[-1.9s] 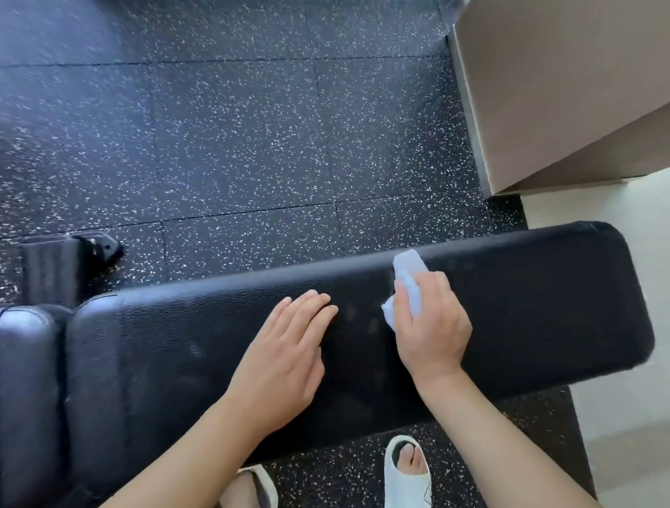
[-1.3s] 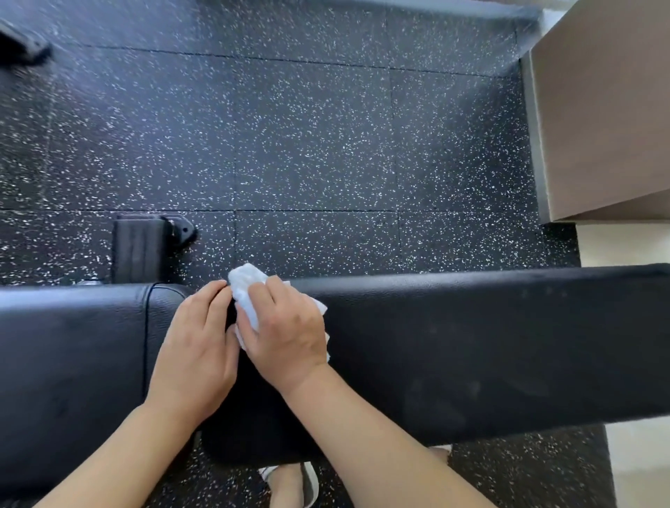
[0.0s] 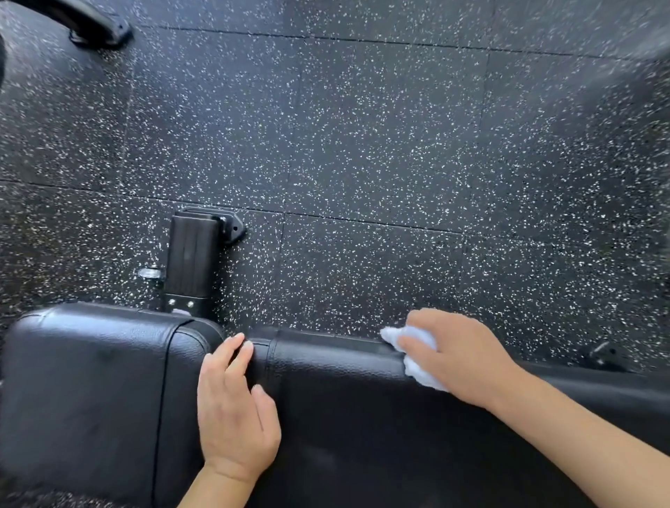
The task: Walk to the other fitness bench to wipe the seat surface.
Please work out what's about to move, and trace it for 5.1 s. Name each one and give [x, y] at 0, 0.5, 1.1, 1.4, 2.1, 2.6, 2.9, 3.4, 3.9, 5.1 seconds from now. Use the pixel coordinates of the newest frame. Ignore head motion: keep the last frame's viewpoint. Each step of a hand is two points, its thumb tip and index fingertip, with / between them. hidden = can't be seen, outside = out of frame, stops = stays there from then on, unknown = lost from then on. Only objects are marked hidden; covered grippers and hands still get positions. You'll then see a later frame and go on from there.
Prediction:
small white towel: [416, 351] [370, 343] [320, 336] [497, 361] [589, 380] outside outside outside outside outside
left hand: [255, 385]/[246, 345] [255, 384]/[244, 345] [272, 384]/[279, 341] [413, 386]/[403, 353] [506, 380]/[488, 360] [588, 385]/[563, 369] [661, 396]/[626, 380] outside outside outside
right hand: [398, 342]/[410, 354] [360, 340]/[365, 346] [315, 319]/[329, 330] [494, 342]/[512, 363] [582, 362]/[612, 385] outside outside outside outside outside

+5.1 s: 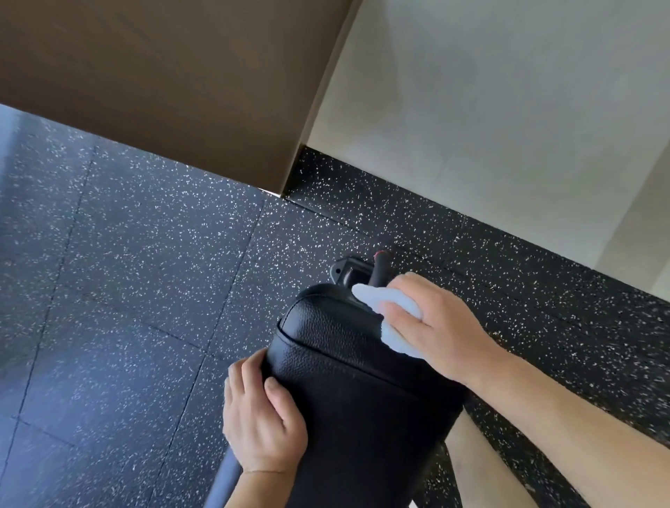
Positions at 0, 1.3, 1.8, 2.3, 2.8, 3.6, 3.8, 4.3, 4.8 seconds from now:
small white towel: [392, 313] [407, 346] [414, 417] [445, 461] [481, 384] [426, 491] outside [429, 469] outside
left hand: [270, 380]/[265, 353] [265, 384]/[264, 360] [264, 383]/[263, 359] [265, 383]/[264, 357] [262, 385]/[260, 354] [294, 498]/[285, 454] outside outside outside
right hand: [386, 303]/[392, 313] [410, 357]/[421, 334] [417, 436]/[422, 415] [446, 473]/[451, 446] [489, 385]/[485, 382] [421, 502]/[433, 484] outside [431, 474]/[435, 467] outside

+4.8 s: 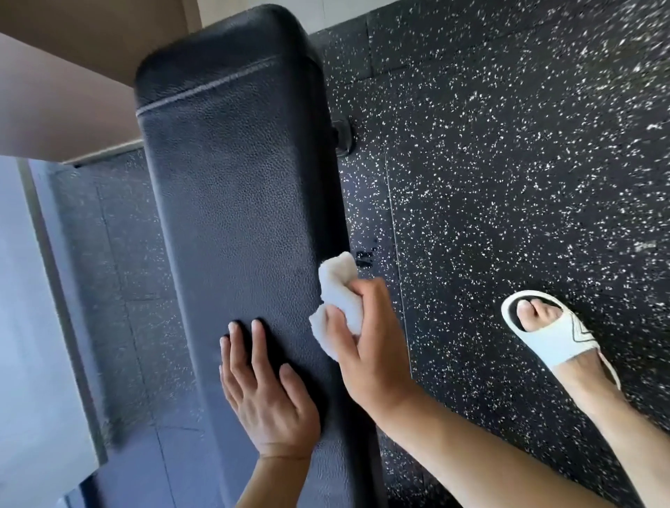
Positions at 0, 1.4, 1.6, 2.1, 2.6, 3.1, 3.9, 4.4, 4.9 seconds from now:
small white towel: [337, 300] [367, 485] [355, 416] outside [379, 462] [377, 506] [258, 432] [205, 372] [230, 333]
left hand: [280, 364]/[252, 324] [278, 370]/[254, 332] [290, 432]/[273, 393] [304, 485]/[288, 447] [303, 487]/[287, 447] [304, 486]/[287, 448] [308, 485]/[289, 444] [309, 483]/[289, 442] [312, 488]/[294, 444]
right hand: [333, 305]/[341, 290] [357, 487]/[364, 473] [352, 413]/[360, 413] outside [379, 463]/[382, 465] outside/[379, 504] [276, 444]/[263, 420] [225, 382]/[208, 358] [242, 345]/[236, 318]

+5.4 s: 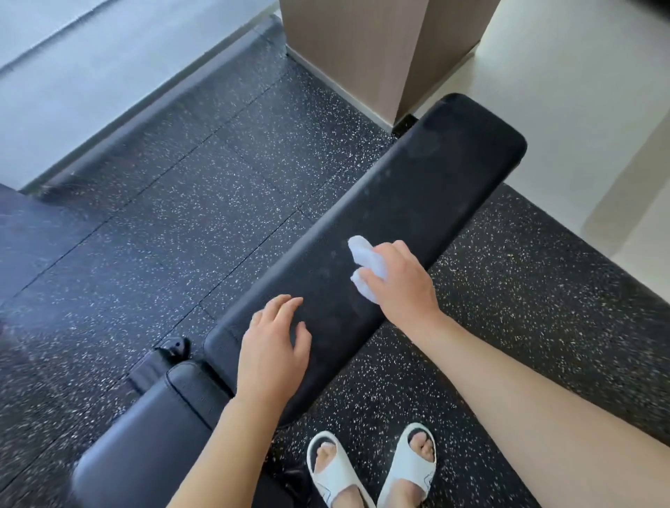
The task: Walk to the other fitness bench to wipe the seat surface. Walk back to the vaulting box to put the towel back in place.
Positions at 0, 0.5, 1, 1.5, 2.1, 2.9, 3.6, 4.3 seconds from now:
small white towel: [366, 264] [464, 254] hidden hidden hidden hidden hidden hidden
left hand: [300, 327]/[299, 303] [250, 362]/[239, 297] unknown
right hand: [365, 268]/[374, 265] [448, 262]/[472, 233] unknown

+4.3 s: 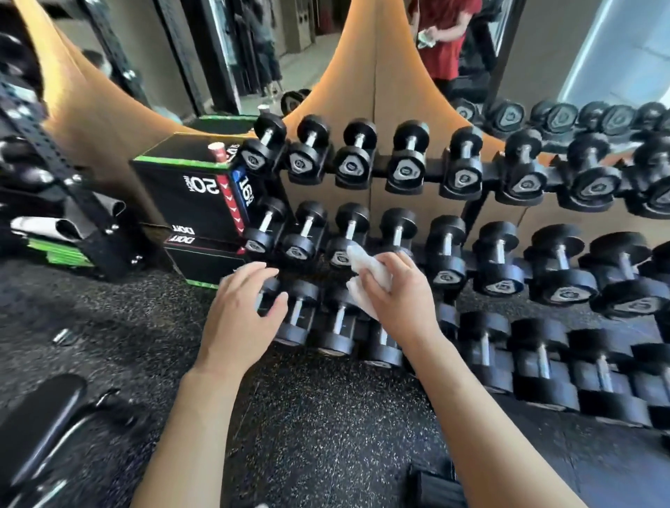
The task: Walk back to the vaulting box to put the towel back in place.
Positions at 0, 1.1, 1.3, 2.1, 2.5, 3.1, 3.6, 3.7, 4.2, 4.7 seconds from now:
small white towel: [366, 274] [155, 194] [152, 176] [141, 145] [138, 135] [169, 130] [181, 151] [181, 151] [186, 148] [179, 146]
left hand: [280, 295]/[275, 272] [96, 215]/[96, 205] [106, 193]/[104, 185] [110, 150]/[112, 145] [116, 136]/[120, 130] [151, 134]/[155, 129] [163, 146]/[170, 141] [164, 148]/[172, 143] [174, 151]/[180, 149] [170, 143]/[175, 145]
right hand: [365, 270]/[370, 270] [152, 190]/[158, 193] [149, 172]/[156, 176] [138, 142]/[144, 146] [137, 133]/[141, 135] [166, 128]/[172, 130] [174, 154]/[185, 152] [176, 155]/[187, 149] [184, 155]/[188, 149] [184, 148]/[186, 150]

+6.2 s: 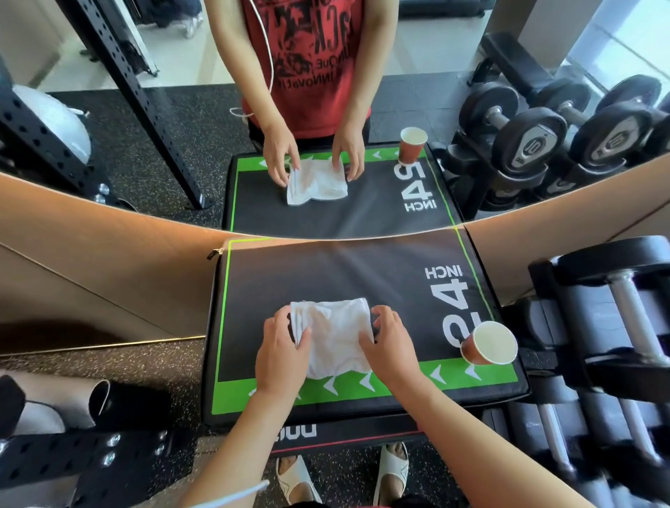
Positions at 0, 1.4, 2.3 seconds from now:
small white towel: [332, 336] [322, 333] [256, 276]
left hand: [307, 331]/[291, 311] [329, 370]/[328, 330] [250, 300]/[260, 276]
right hand: [365, 333]/[370, 322] [352, 358]/[341, 331] [280, 301]/[274, 277]

